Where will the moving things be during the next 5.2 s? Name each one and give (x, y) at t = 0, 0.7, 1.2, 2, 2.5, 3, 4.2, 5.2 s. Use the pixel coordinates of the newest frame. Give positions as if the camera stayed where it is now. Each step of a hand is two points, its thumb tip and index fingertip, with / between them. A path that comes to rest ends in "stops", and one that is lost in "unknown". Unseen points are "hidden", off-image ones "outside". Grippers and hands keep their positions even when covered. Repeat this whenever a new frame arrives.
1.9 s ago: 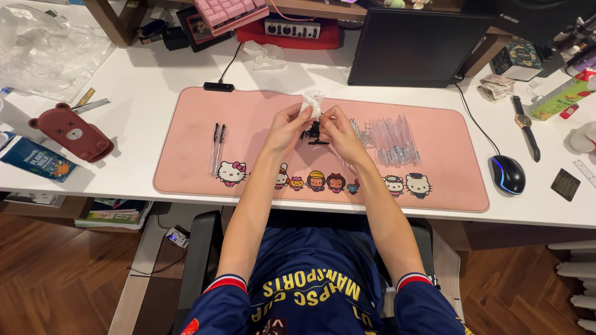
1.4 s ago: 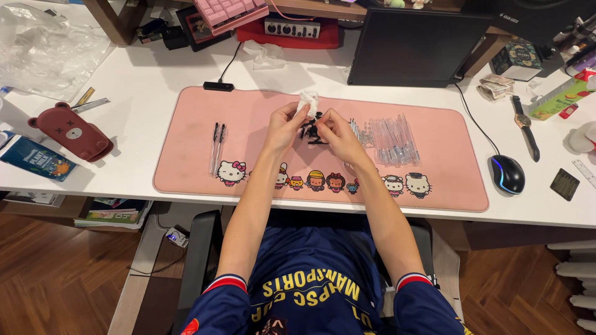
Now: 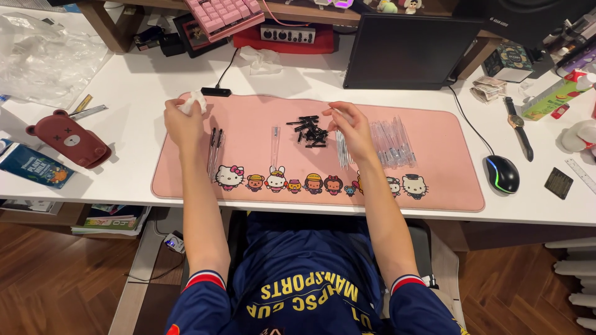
thin white ink refill: (337, 112) (349, 107) (356, 105) (349, 104) (353, 104) (353, 104) (323, 118) (304, 138)
clear pen barrel: (275, 145) (281, 139) (284, 131) (306, 126) (304, 139) stops
left hand: (197, 105)/(184, 104) (287, 137)/(275, 138) (287, 129)/(277, 138) (307, 119)/(318, 121) (309, 130)/(315, 131) (312, 137)/(314, 141) (311, 135)/(314, 137) (310, 131)/(314, 133)
right hand: (334, 114)/(331, 103) (345, 107)/(342, 97) (357, 100)/(352, 101) (358, 96)/(358, 94) (362, 96)/(361, 94) (362, 96)/(361, 95) (331, 108)/(336, 98) (322, 113)/(319, 112)

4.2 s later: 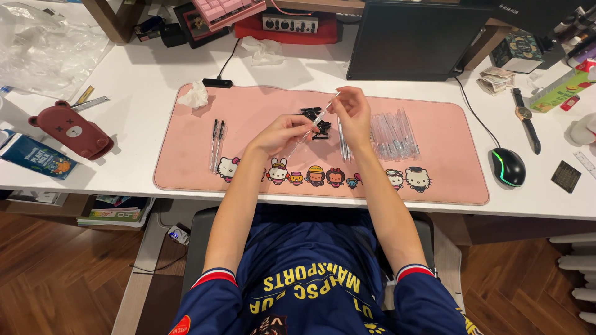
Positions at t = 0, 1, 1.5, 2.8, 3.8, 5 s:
thin white ink refill: (325, 110) (305, 130) (301, 129) (308, 133) (304, 157) (301, 158)
clear pen barrel: (306, 132) (304, 131) (301, 129) (308, 133) (304, 157) (301, 158)
left hand: (312, 126)/(316, 129) (311, 122)/(315, 124) (309, 119)/(315, 121) (308, 132)/(316, 130) (298, 160)/(295, 156) (292, 169)/(292, 157)
right hand: (333, 99)/(338, 89) (324, 105)/(321, 104) (320, 107)/(316, 99) (317, 128)/(316, 122) (316, 159)/(316, 156) (366, 139)/(366, 138)

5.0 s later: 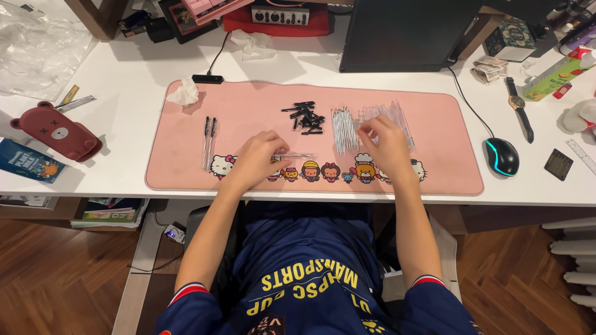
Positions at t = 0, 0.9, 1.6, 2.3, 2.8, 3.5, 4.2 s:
crumpled white tissue: (183, 93) (183, 93) (183, 93) (183, 93) (185, 93) (295, 97) (314, 102)
black pen cap: hidden hidden (298, 106) (299, 106) (319, 102) (316, 93) hidden
left hand: (286, 166)/(286, 153) (302, 130)/(299, 122) (293, 112)/(288, 112) (304, 109)/(292, 108) (204, 104)/(187, 89) (304, 95)/(297, 86) (315, 102)/(314, 99)
right hand: (361, 133)/(361, 132) (341, 132)/(341, 133) (324, 128)/(324, 125) (303, 113)/(300, 110) (321, 97)/(320, 91) (324, 97)/(325, 92) (317, 104)/(317, 101)

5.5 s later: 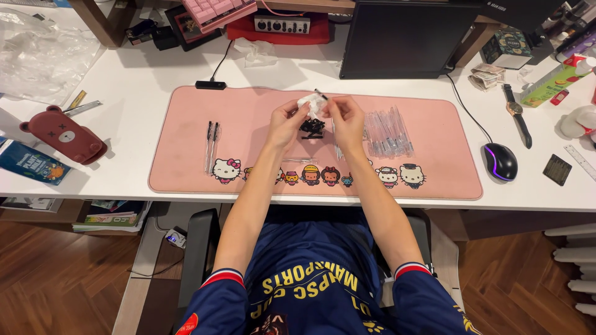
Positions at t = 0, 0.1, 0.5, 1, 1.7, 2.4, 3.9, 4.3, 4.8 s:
crumpled white tissue: (311, 104) (311, 103) (313, 111) (311, 113) (312, 115) (310, 114) (311, 115) (309, 109) (250, 87)
black pen cap: (321, 95) (326, 91) (312, 100) (320, 107) (323, 110) (317, 112) (318, 112) (320, 107) (335, 98)
left hand: (312, 104)/(311, 98) (312, 102)/(311, 95) (317, 108)/(314, 101) (316, 115)/(315, 110) (319, 117)/(319, 112) (311, 117)/(311, 112) (309, 117)/(311, 113) (309, 113)/(310, 108) (252, 88)/(243, 77)
right hand: (328, 100)/(327, 100) (334, 98)/(332, 99) (318, 108)/(320, 103) (320, 106)/(321, 102) (328, 102)/(326, 102) (321, 108)/(321, 108) (322, 108)/(324, 112) (328, 102)/(328, 103) (346, 95)/(344, 99)

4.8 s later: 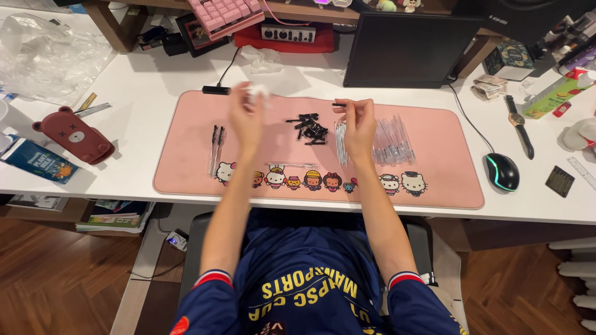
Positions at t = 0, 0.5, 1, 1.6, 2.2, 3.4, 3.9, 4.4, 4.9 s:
crumpled white tissue: (256, 93) (200, 110) (187, 110) stops
thin white ink refill: (291, 166) (291, 166) (300, 164) (299, 154) (287, 105) (303, 131) stops
clear pen barrel: (291, 166) (291, 166) (300, 164) (299, 154) (287, 105) (303, 131) stops
left hand: (259, 94)/(249, 83) (196, 113)/(185, 105) (297, 171)/(295, 155) (298, 156)/(297, 153) (289, 103)/(289, 100) (307, 130)/(311, 128) (311, 138)/(313, 133) (309, 135)/(310, 128) (309, 135)/(310, 128)
right hand: (350, 102)/(348, 107) (335, 108)/(333, 108) (345, 106)/(341, 102) (348, 101)/(345, 97) (351, 99)/(348, 96) (346, 102)/(345, 99) (348, 102)/(347, 101) stops

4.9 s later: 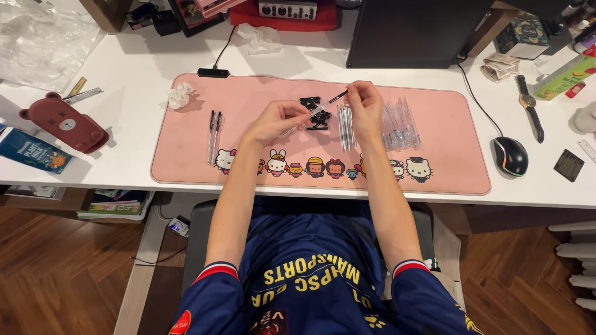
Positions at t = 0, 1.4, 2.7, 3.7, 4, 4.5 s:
thin white ink refill: (304, 120) (306, 120) (315, 113) stops
clear pen barrel: (304, 120) (306, 120) (315, 113) stops
black pen cap: (338, 97) (326, 104) (331, 95) (330, 92) (332, 93) (328, 91)
right hand: (350, 86)/(350, 86) (331, 95)/(333, 95) (341, 89)/(335, 83) (320, 102)/(334, 75) (323, 102)/(337, 77) (319, 102)/(331, 80)

